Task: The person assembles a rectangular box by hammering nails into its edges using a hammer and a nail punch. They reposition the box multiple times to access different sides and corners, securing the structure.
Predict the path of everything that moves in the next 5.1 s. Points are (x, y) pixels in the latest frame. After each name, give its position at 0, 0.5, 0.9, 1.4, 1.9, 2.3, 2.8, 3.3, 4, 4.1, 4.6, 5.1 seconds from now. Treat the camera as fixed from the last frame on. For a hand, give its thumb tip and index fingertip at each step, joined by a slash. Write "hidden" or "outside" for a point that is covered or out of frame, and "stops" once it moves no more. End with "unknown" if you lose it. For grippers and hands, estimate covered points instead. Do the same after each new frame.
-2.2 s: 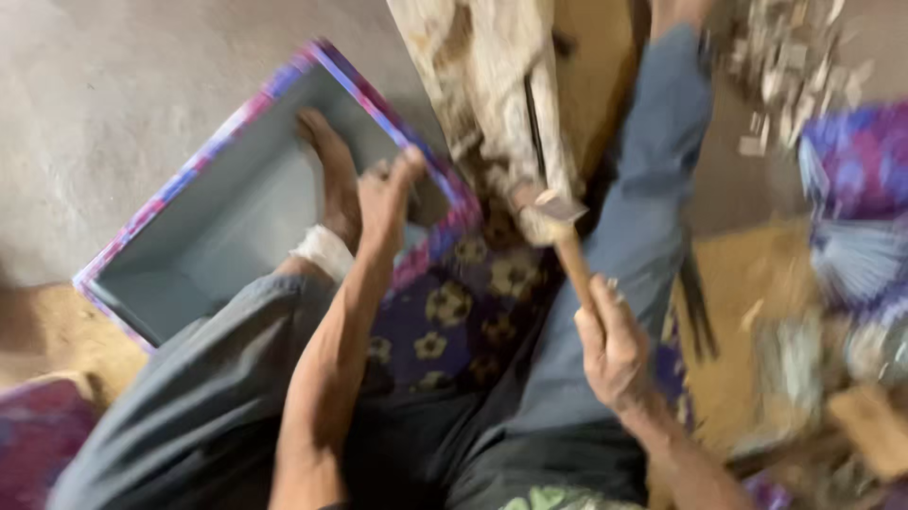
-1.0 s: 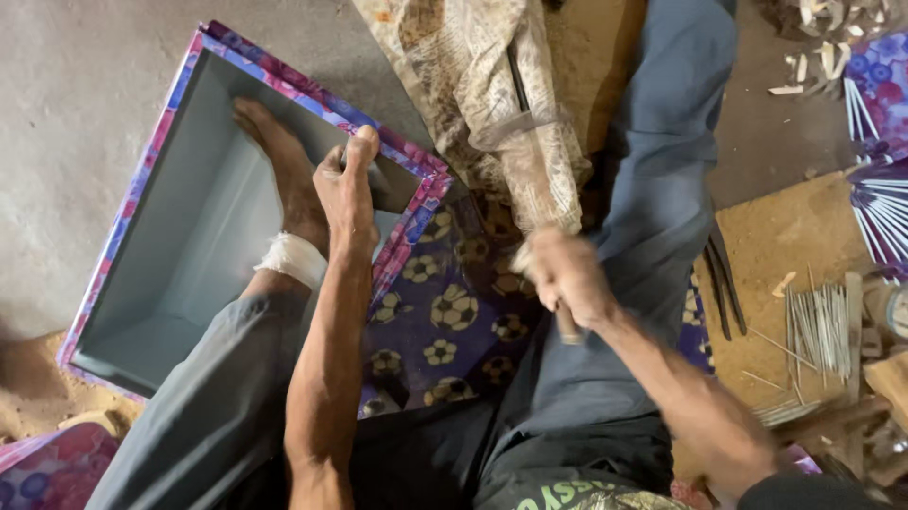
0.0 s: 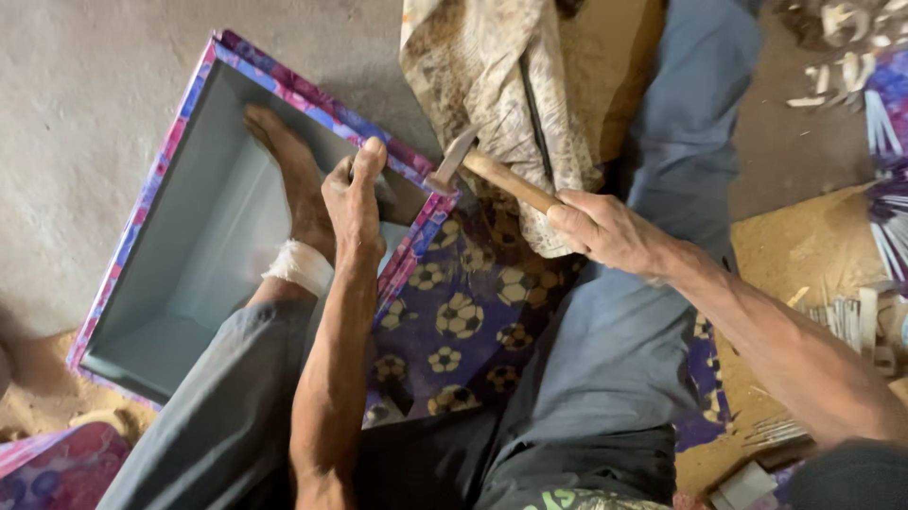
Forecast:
floral metal box: (260, 227) (254, 232) (252, 226) (258, 229) (259, 227) (256, 228) (252, 228) (250, 236) (325, 321) (322, 316) (311, 315) (307, 311)
wooden-handled hammer: (518, 188) (545, 207) (559, 233) (560, 188) (525, 190) (541, 184) (571, 224) (545, 214) (624, 288) (603, 271) (560, 248) (599, 215)
flat wide-bladed iron tool: (396, 195) (398, 195) (399, 194) (400, 197) (398, 196) (395, 189) (404, 199) (401, 194) (451, 368) (444, 356) (428, 242) (424, 242)
left hand: (372, 144)/(376, 172) (373, 140)/(379, 169) (370, 141)/(371, 175) (370, 146)/(381, 169) (368, 146)/(381, 162) (346, 144)/(359, 139) (383, 152)/(392, 166) (379, 145)/(393, 156) (493, 363)/(479, 346) (481, 336)/(462, 325) (413, 214)/(409, 208) (406, 224)/(402, 219)
right hand: (560, 215)/(564, 233) (582, 239)/(594, 223) (593, 234)/(601, 221) (579, 230)/(586, 230) (572, 210)/(567, 233) (576, 218)/(578, 232) (588, 270)/(587, 237) (578, 260)/(578, 227) (641, 338)/(637, 303) (625, 321)/(622, 281) (594, 290)/(592, 246) (627, 251)/(621, 243)

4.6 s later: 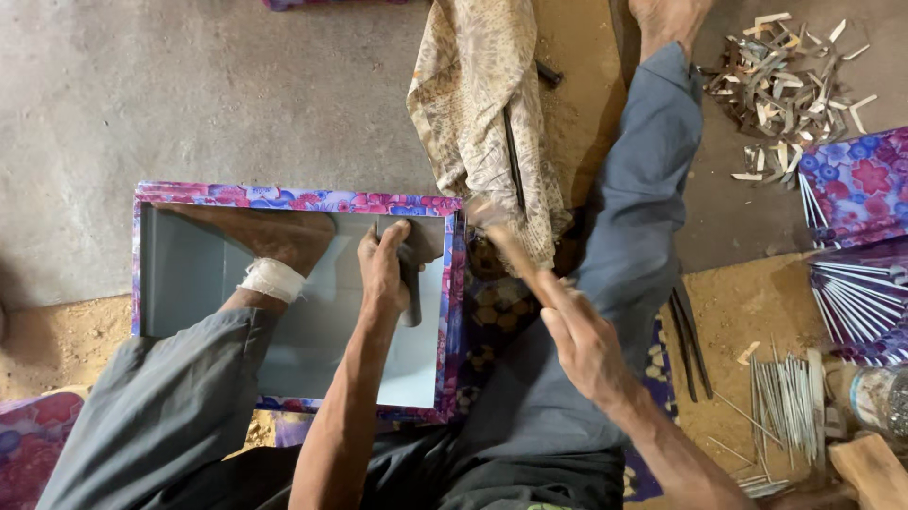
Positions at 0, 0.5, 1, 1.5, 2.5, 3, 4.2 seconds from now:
wooden-handled hammer: (525, 266) (562, 243) (524, 201) (549, 220) (542, 268) (562, 173) (567, 273)
left hand: (402, 226)/(400, 221) (395, 235)/(394, 232) (390, 238)/(386, 235) (394, 243)/(393, 237) (391, 217)/(400, 228) stops
right hand: (551, 307)/(552, 268) (582, 275)/(580, 271) (568, 199)/(567, 223) (576, 249)/(567, 265) (555, 310)/(550, 286) (596, 221)/(586, 236) (533, 308)/(515, 321)

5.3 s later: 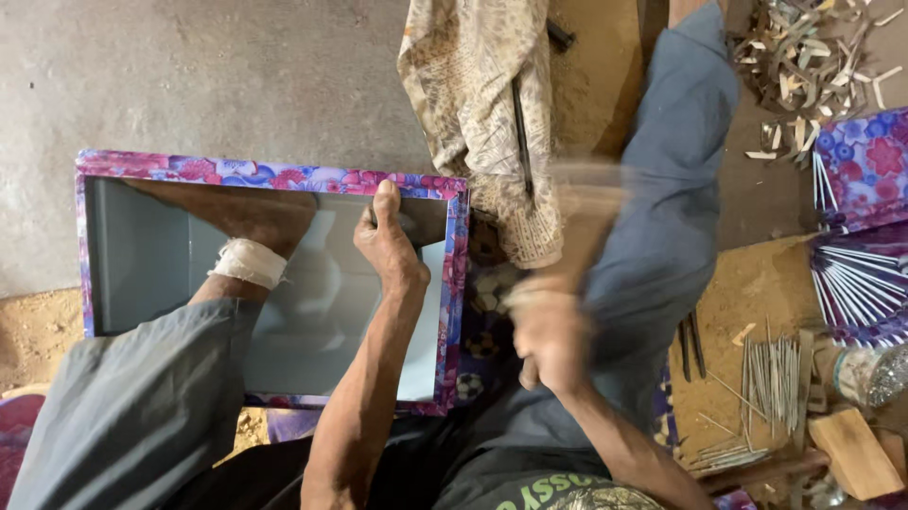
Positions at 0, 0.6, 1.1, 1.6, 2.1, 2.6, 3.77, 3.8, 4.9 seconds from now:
floral metal box: (270, 280) (269, 282) (274, 283) (274, 283) (273, 279) (273, 280) (287, 410) (287, 410) (265, 327)
wooden-handled hammer: (575, 248) (579, 280) (555, 234) (493, 271) (562, 250) (531, 237) (649, 244) (663, 244) (724, 378)
flat wide-bladed iron tool: (420, 222) (420, 221) (418, 217) (413, 222) (423, 216) (422, 215) (607, 278) (624, 282) hidden
left hand: (382, 187)/(397, 199) (380, 181)/(396, 199) (381, 186)/(394, 189) (374, 188)/(395, 186) (400, 180)/(406, 185) (397, 182)/(407, 191) (534, 388)/(516, 307) (541, 411)/(517, 318) (111, 378)/outside
right hand: (587, 296)/(555, 291) (582, 303)/(576, 294) (558, 272)/(537, 276) (508, 302)/(484, 321) (552, 302)/(557, 271) (531, 296)/(542, 252) (613, 330)/(599, 294) (624, 327)/(610, 293) (568, 202)/(564, 168)

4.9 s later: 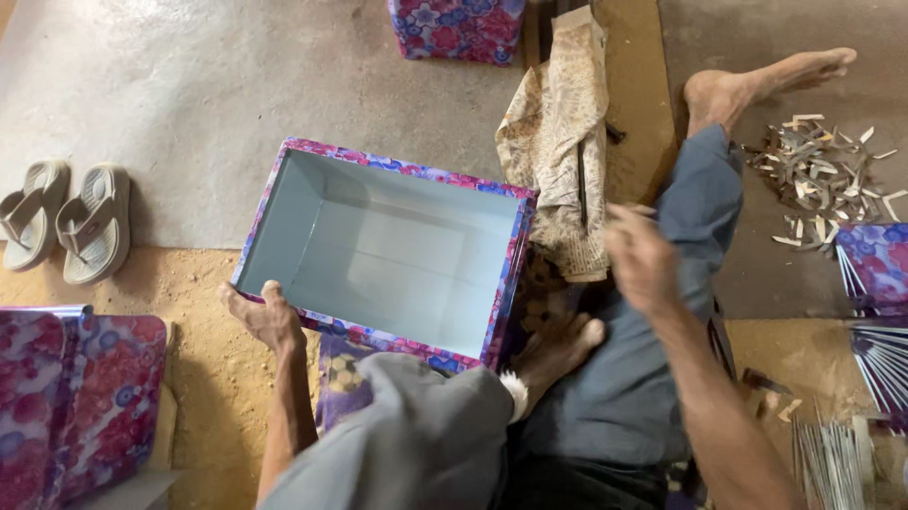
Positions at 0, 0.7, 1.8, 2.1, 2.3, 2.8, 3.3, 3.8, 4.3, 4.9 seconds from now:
floral metal box: (386, 255) (374, 236) (95, 199) (25, 213) (17, 211) (169, 153) stops
U-shaped floral metal sheet: (457, 28) (457, 28) (457, 28) (457, 28) (457, 28) (457, 28) outside outside outside outside
left hand: (275, 269)/(213, 257) (251, 259)/(209, 247) (209, 252)/(194, 260) (128, 271)/(95, 277) (120, 278)/(77, 272) (331, 18)/outside outside outside outside outside
right hand: (611, 229)/(610, 210) (512, 209)/(521, 193) (551, 285)/(553, 262) (561, 275)/(568, 260) (559, 280)/(556, 262) (555, 251)/(556, 232) outside outside outside (383, 20)/outside

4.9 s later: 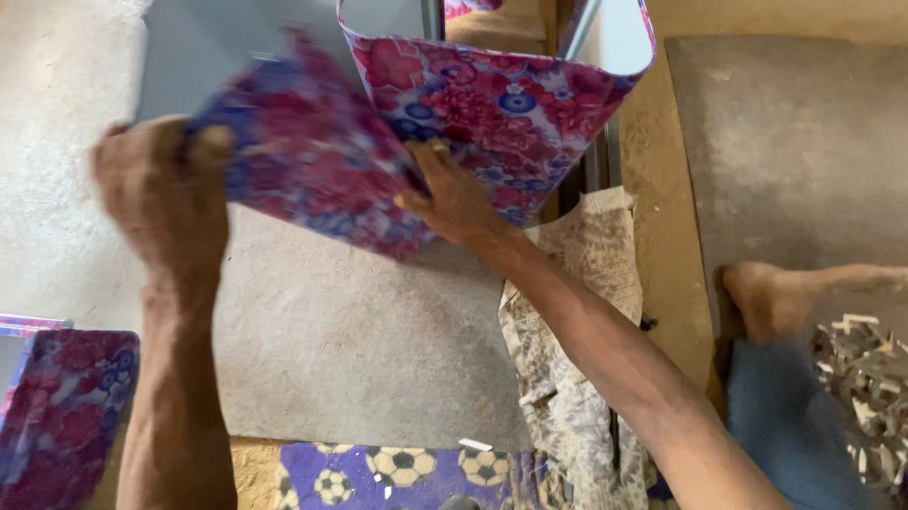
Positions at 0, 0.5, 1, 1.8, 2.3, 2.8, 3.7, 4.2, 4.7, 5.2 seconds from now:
U-shaped floral metal sheet: (291, 142) (208, 281) (333, 358) (486, 381) (515, 366) stops
small L-shaped metal bracket: hidden hidden hidden hidden hidden hidden hidden hidden (831, 506) outside
small L-shaped metal bracket: hidden hidden hidden hidden hidden hidden hidden hidden (836, 509) outside
left hand: (216, 148)/(207, 166) (97, 416)/(54, 402) (464, 485)/(451, 470) outside/(475, 495) outside/(472, 496) outside outside outside outside outside
right hand: (394, 197)/(418, 138) (466, 314)/(482, 275) (469, 341)/(463, 326) outside/(634, 493) outside outside outside outside (817, 503)/(830, 505) outside

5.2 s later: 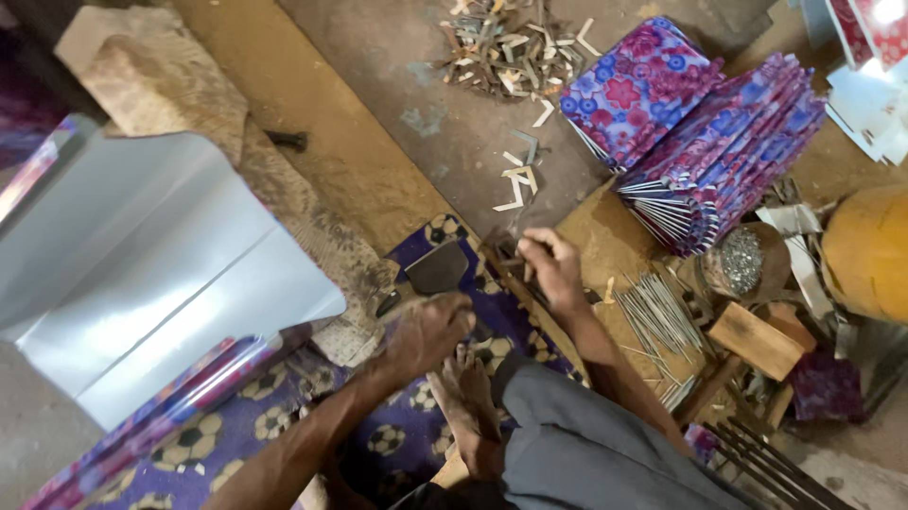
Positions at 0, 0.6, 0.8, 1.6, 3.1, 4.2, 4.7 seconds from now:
wooden-handled hammer: (589, 326) (589, 326) (589, 326) (527, 290) (496, 279) (486, 304) (538, 294)
small L-shaped metal bracket: (525, 244) (458, 299) (447, 294) (454, 292) hidden hidden hidden
small L-shaped metal bracket: (528, 258) (495, 309) (495, 309) (495, 309) (496, 319) (464, 303) hidden
left hand: (467, 318)/(464, 307) (447, 317)/(455, 312) (442, 335)/(440, 314) (451, 299)/(460, 309) (502, 329)/(499, 326) (463, 305)/(470, 327) (463, 240)/(468, 247)
right hand: (525, 240)/(520, 234) (510, 319)/(512, 310) (546, 327)/(550, 319) (559, 336)/(561, 310) (510, 327)/(523, 317) (529, 347)/(525, 308) (537, 338)/(553, 328)

